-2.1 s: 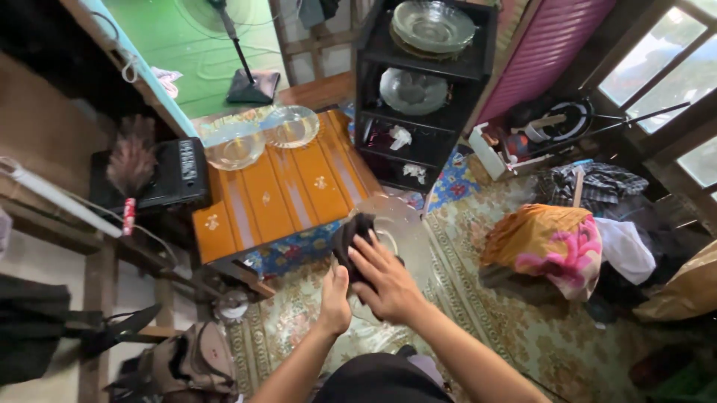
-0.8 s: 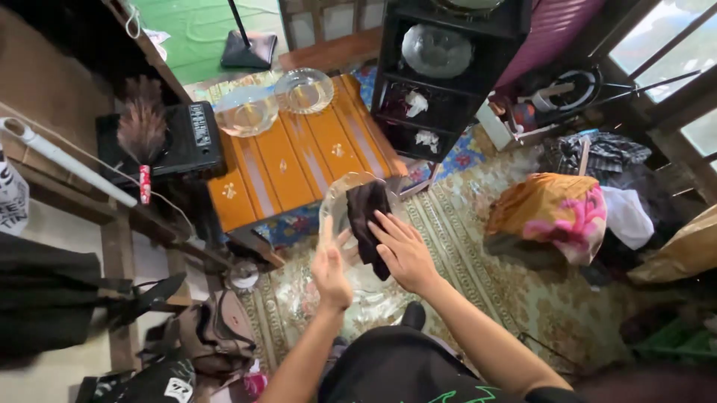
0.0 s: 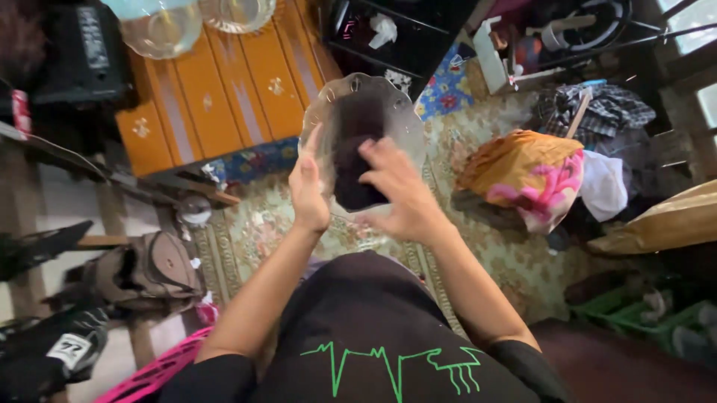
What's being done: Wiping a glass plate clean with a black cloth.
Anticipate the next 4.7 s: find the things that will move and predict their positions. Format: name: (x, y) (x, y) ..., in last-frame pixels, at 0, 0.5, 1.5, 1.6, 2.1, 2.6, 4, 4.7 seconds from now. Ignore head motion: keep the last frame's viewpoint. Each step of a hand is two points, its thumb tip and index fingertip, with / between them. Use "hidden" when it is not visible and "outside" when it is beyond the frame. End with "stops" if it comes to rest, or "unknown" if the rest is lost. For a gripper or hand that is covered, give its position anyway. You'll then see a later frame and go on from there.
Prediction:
clear scalloped glass plate: (363, 139) (366, 158) (317, 51) (302, 35) (319, 96) (366, 157) (309, 127) (303, 84)
black cloth: (361, 149) (358, 128) (323, 23) (330, 32) (339, 69) (366, 110) (286, 126) (296, 36)
left hand: (302, 158)/(318, 127) (327, 162)/(337, 137) (286, 53)/(293, 40) (270, 47)/(275, 31) (282, 108)/(287, 81) (331, 183)/(324, 144) (273, 150)/(276, 120) (262, 88)/(264, 60)
right hand: (381, 199)/(382, 169) (355, 176)/(354, 129) (312, 62)/(316, 17) (319, 62)/(321, 21) (325, 99)/(329, 55) (349, 147)/(360, 102) (296, 169)/(292, 131) (285, 86)/(286, 32)

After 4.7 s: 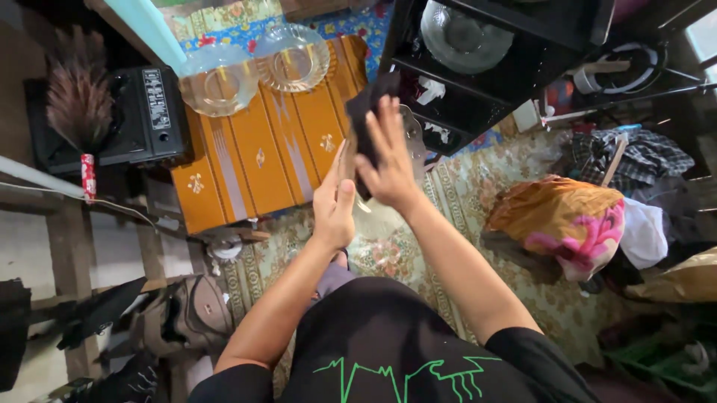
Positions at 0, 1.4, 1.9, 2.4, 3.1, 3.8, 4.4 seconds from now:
clear scalloped glass plate: (381, 170) (460, 236) (464, 233) (457, 227) (433, 197) (417, 230) (463, 286)
black cloth: (372, 121) (485, 261) (481, 249) (473, 243) (453, 210) (539, 214) (490, 307)
left hand: (346, 178)/(341, 143) (427, 310)/(432, 271) (437, 251)/(454, 247) (414, 251)/(444, 255) (390, 206)/(397, 186) (353, 230)/(375, 212) (436, 316)/(449, 292)
right hand: (356, 164)/(365, 119) (484, 284)/(498, 269) (480, 273)/(492, 253) (472, 265)/(479, 242) (453, 232)/(458, 212) (509, 263)/(525, 228) (478, 334)/(481, 299)

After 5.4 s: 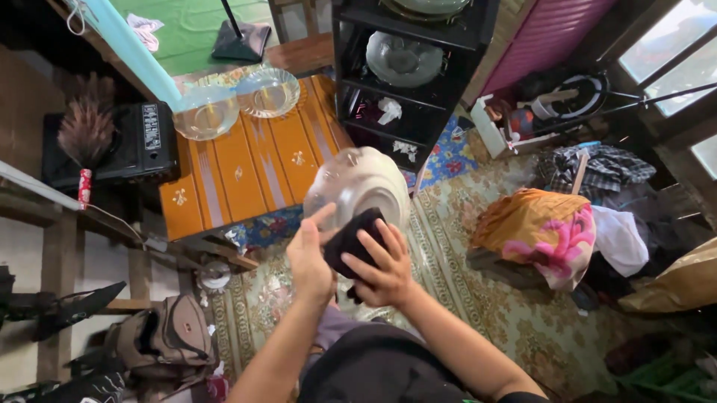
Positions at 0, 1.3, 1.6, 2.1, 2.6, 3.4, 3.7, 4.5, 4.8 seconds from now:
clear scalloped glass plate: (358, 207) (355, 178) (362, 205) (393, 242) (376, 228) (347, 174) (376, 200) (324, 236) (294, 222)
black cloth: (355, 244) (383, 185) (385, 228) (413, 224) (397, 210) (364, 184) (386, 179) (340, 240) (322, 231)
left hand: (307, 224)/(332, 209) (324, 198)/(342, 184) (301, 213)/(331, 198) (366, 267)/(380, 257) (352, 246)/(366, 240) (335, 194)/(342, 181) (360, 217)/(367, 217) (357, 275)/(346, 246) (289, 284)/(273, 247)
right hand: (363, 269)/(356, 245) (387, 186)/(396, 156) (379, 265)/(371, 247) (407, 246)/(406, 211) (391, 232)/(391, 196) (370, 198)/(372, 168) (374, 216)/(383, 172) (383, 213)/(342, 216) (343, 220)/(327, 220)

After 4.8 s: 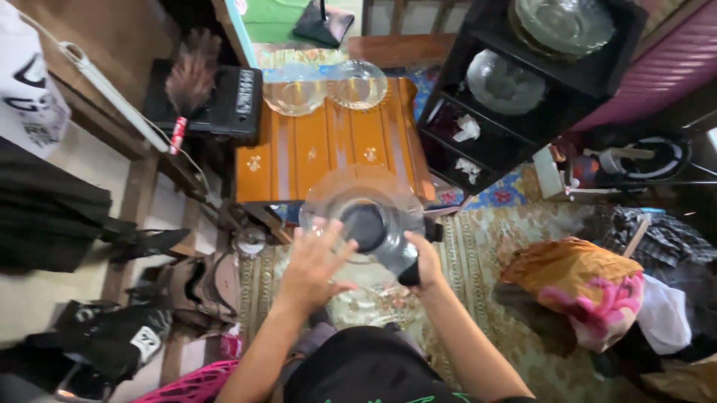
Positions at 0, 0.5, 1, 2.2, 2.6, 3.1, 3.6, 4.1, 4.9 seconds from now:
clear scalloped glass plate: (362, 222) (305, 216) (325, 215) (349, 190) (336, 208) (318, 215) (314, 198) (344, 187) (324, 187)
black cloth: (387, 237) (384, 212) (326, 184) (354, 150) (308, 203) (301, 217) (331, 198) (373, 172) (325, 196)
left hand: (354, 283)/(350, 245) (251, 225)/(278, 196) (284, 224)/(305, 197) (304, 196)/(318, 172) (290, 218)/(308, 198) (276, 233)/(290, 208) (272, 219)/(288, 189) (306, 203)/(318, 177) (288, 204)/(297, 179)
right hand: (411, 234)/(392, 229) (365, 218)/(377, 198) (314, 233)/(317, 189) (336, 198)/(344, 151) (307, 245)/(306, 203) (297, 253)/(302, 214) (315, 235)/(326, 199) (350, 203)/(366, 165) (317, 238)/(324, 200)

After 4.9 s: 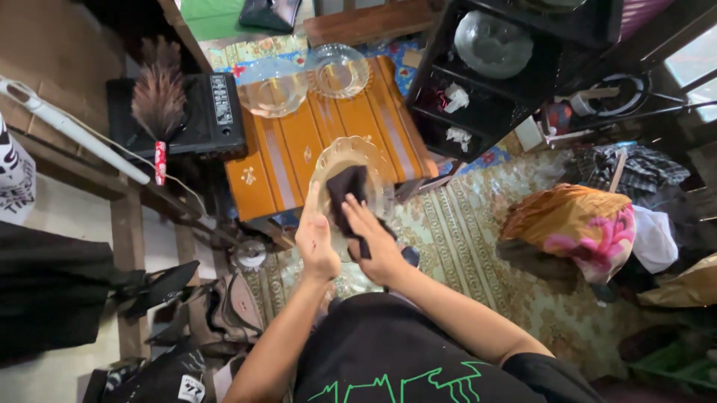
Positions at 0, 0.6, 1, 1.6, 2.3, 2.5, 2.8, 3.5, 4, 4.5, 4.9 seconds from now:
clear scalloped glass plate: (352, 190) (347, 203) (374, 198) (392, 179) (359, 210) (354, 208) (364, 209) (373, 171) (371, 186) (367, 213) (367, 209)
black cloth: (348, 198) (349, 209) (386, 171) (398, 153) (377, 192) (346, 216) (376, 176) (382, 167) (385, 167) (367, 181) (345, 206)
left hand: (321, 217)/(318, 187) (318, 227)/(313, 198) (347, 216)/(345, 187) (364, 192)/(359, 168) (334, 225)/(330, 200) (331, 226)/(325, 200) (340, 223)/(337, 197) (351, 189)/(343, 167) (348, 202)/(343, 177) (337, 228)/(337, 205) (339, 225)/(335, 201)
right hand: (350, 242)/(349, 202) (350, 252)/(347, 211) (367, 208)/(379, 164) (379, 192)/(390, 146) (364, 228)/(373, 190) (349, 253)/(350, 214) (362, 216)/(371, 176) (374, 208)/(380, 167) (369, 204)/(378, 164) (352, 222)/(361, 180) (348, 246)/(346, 203)

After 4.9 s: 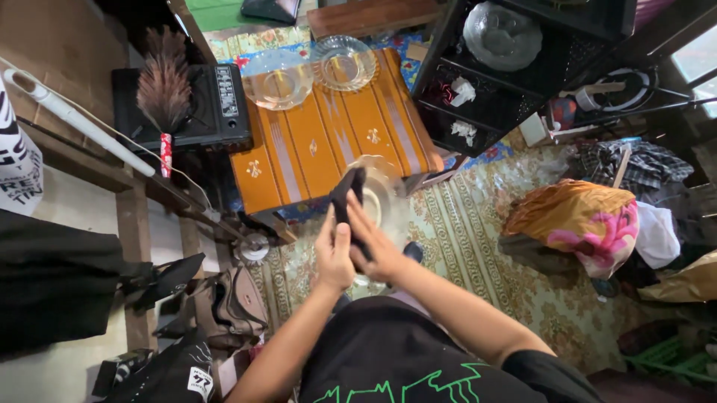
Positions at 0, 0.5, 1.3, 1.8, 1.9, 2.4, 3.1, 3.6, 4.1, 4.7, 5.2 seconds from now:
clear scalloped glass plate: (371, 207) (372, 174) (399, 172) (334, 196) (330, 201) (354, 248) (399, 180) (403, 183) (380, 209) (351, 198) (386, 196)
black cloth: (348, 204) (371, 185) (381, 151) (345, 213) (345, 219) (415, 202) (417, 172) (419, 173) (398, 191) (377, 202) (406, 177)
left hand: (342, 223)/(338, 199) (350, 193)/(343, 167) (364, 180)/(359, 160) (288, 191)/(296, 175) (281, 196)/(294, 180) (313, 266)/(323, 243) (379, 206)/(386, 190) (392, 210)/(394, 189) (364, 228)/(371, 212) (318, 226)/(338, 215) (370, 213)/(378, 200)
right hand: (351, 244)/(349, 201) (367, 222)/(371, 183) (371, 192)/(378, 148) (364, 250)/(346, 222) (363, 249)/(348, 226) (415, 213)/(411, 185) (406, 194)/(416, 153) (420, 180)/(414, 147) (396, 191)/(393, 161) (376, 222)/(380, 186) (406, 184)/(409, 151)

